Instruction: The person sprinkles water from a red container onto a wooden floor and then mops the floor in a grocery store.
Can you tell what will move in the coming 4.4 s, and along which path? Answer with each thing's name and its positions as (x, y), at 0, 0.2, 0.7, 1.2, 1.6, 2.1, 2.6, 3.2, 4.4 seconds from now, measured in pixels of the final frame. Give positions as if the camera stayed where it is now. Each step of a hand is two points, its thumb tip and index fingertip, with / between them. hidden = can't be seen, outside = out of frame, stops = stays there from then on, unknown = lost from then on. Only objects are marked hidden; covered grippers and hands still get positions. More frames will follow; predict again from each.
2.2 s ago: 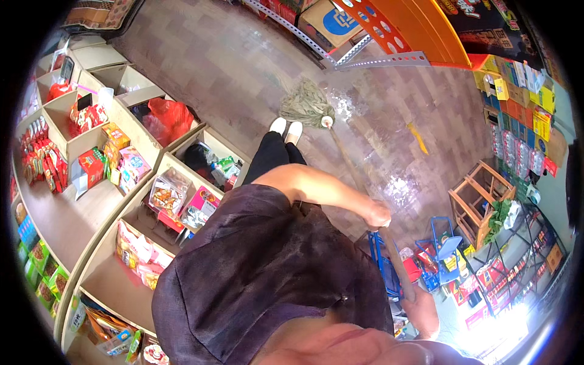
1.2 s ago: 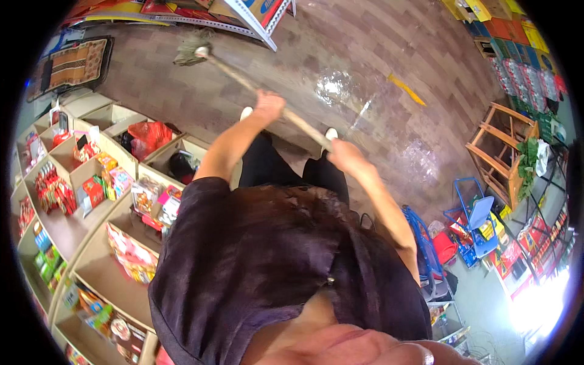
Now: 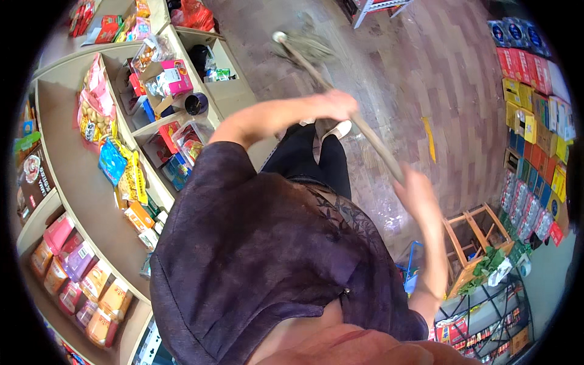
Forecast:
string mop with wooden handle: (316, 75) (251, 48) (281, 88) (383, 196) (362, 153) (375, 133) (456, 135) (480, 148) (505, 101)
left hand: (342, 117)/(347, 113) (273, 70)/(275, 68) (308, 111)/(306, 109) (403, 196)/(405, 193) (376, 175)/(379, 171) (383, 157)/(390, 150) (441, 155)/(458, 149) (507, 313)/(507, 322) unknown
right hand: (396, 183)/(402, 171) (311, 116)/(312, 110) (370, 169)/(369, 162) (469, 239)/(468, 234) (426, 236)/(427, 226) (430, 224)/(429, 216) (444, 232)/(444, 232) (447, 225)/(444, 223) (496, 178)/(497, 181)

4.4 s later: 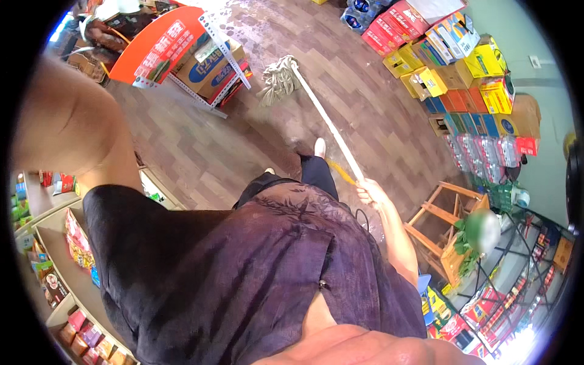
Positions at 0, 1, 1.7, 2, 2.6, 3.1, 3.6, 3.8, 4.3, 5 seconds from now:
string mop with wooden handle: (319, 108) outside outside outside (390, 20) outside outside outside (390, 3) outside
right hand: (358, 184)/(361, 184) (279, 7)/(283, 6) outside (391, 7)/(390, 8) (457, 27)/(458, 30) outside outside outside (451, 2)/(445, 1) outside

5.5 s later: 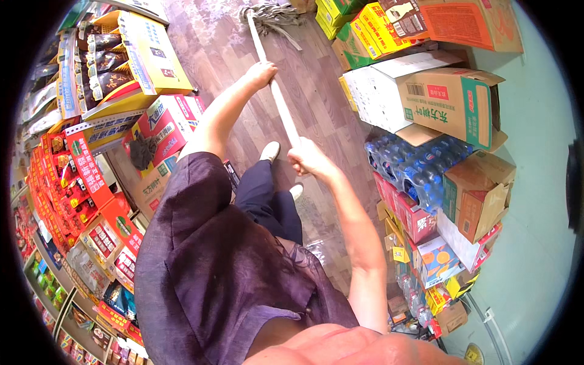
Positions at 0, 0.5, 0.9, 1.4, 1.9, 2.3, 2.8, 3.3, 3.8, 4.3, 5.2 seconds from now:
string mop with wooden handle: (266, 64) (295, 161) (307, 209) (241, 146) (175, 45) (209, 43) (214, 18) outside (285, 27) outside outside
left hand: (270, 78)/(272, 76) (317, 207)/(317, 201) (334, 259)/(334, 255) (271, 175)/(272, 172) (197, 58)/(198, 58) (249, 84)/(251, 83) (240, 52)/(239, 52) (253, 28)/(253, 28) (317, 94)/(316, 91) outside (238, 11)/(243, 12)
right hand: (290, 156)/(293, 152) (353, 286)/(358, 278) (362, 320)/(361, 315) (319, 241)/(318, 232) (209, 82)/(214, 82) (279, 135)/(288, 127) (261, 79)/(264, 80) (275, 37)/(280, 41) (359, 164)/(360, 164) outside (199, 13)/(204, 15)

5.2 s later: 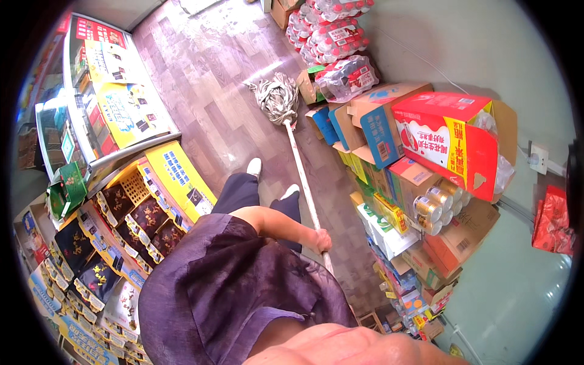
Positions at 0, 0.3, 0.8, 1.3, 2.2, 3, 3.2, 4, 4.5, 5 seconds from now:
string mop with wooden handle: (303, 178) (295, 131) (233, 74) (195, 102) (134, 27) (228, 13) outside outside outside outside
left hand: (319, 252)/(320, 249) (314, 193)/(314, 191) (267, 102)/(267, 98) (257, 135)/(260, 132) (145, 39)/(143, 30) (275, 45)/(277, 45) (264, 25)/(268, 24) outside (156, 5)/(158, 3) (226, 9)/(235, 8)
right hand: (327, 306)/(328, 305) (336, 256)/(337, 254) (318, 136)/(318, 134) (310, 159)/(303, 161) (143, 46)/(145, 44) (282, 29)/(284, 38) outside/(292, 6) outside outside outside/(219, 1)

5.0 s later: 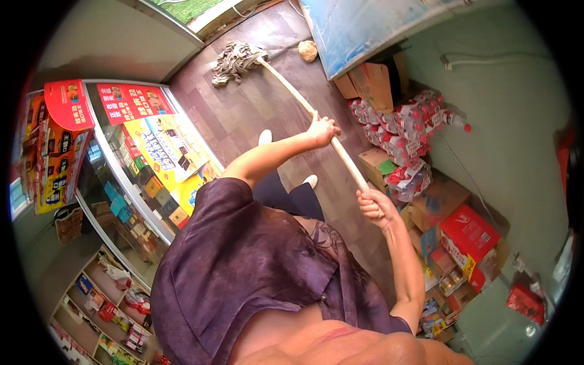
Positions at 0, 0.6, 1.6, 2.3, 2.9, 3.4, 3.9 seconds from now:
string mop with wooden handle: (300, 99) (338, 147) (386, 291) (394, 322) (396, 329) (388, 343) (382, 352)
left hand: (329, 136)/(337, 135) (341, 189)/(344, 187) (361, 293)/(362, 294) (381, 321)/(383, 322) (403, 298)/(405, 296) (401, 309)/(402, 306) (387, 331)/(385, 333)
right hand: (365, 195)/(361, 194) (360, 248)/(357, 246) (373, 336)/(372, 340) (378, 332)/(377, 333) (388, 325)/(387, 326) (376, 344)/(377, 344) (376, 358)/(376, 355)

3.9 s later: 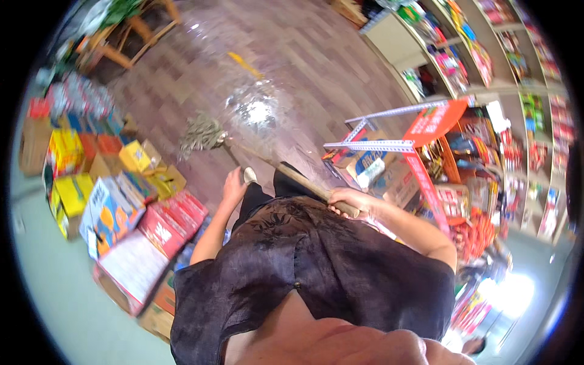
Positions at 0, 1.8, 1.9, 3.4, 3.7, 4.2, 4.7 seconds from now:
string mop with wooden handle: (266, 160) (468, 69) (469, 71) (378, 12) (422, 40) (456, 84) (462, 88)
left hand: (244, 183)/(240, 167) (448, 86)/(449, 86) (449, 89)/(450, 88) (351, 15)/(349, 15) (397, 45)/(400, 47) (426, 93)/(427, 97) (436, 89)/(436, 97)
right hand: (331, 200)/(326, 200) (476, 45)/(478, 47) (475, 47)/(478, 49) (412, 19)/(412, 19) (453, 52)/(452, 52) (490, 80)/(490, 81) (487, 80)/(487, 82)

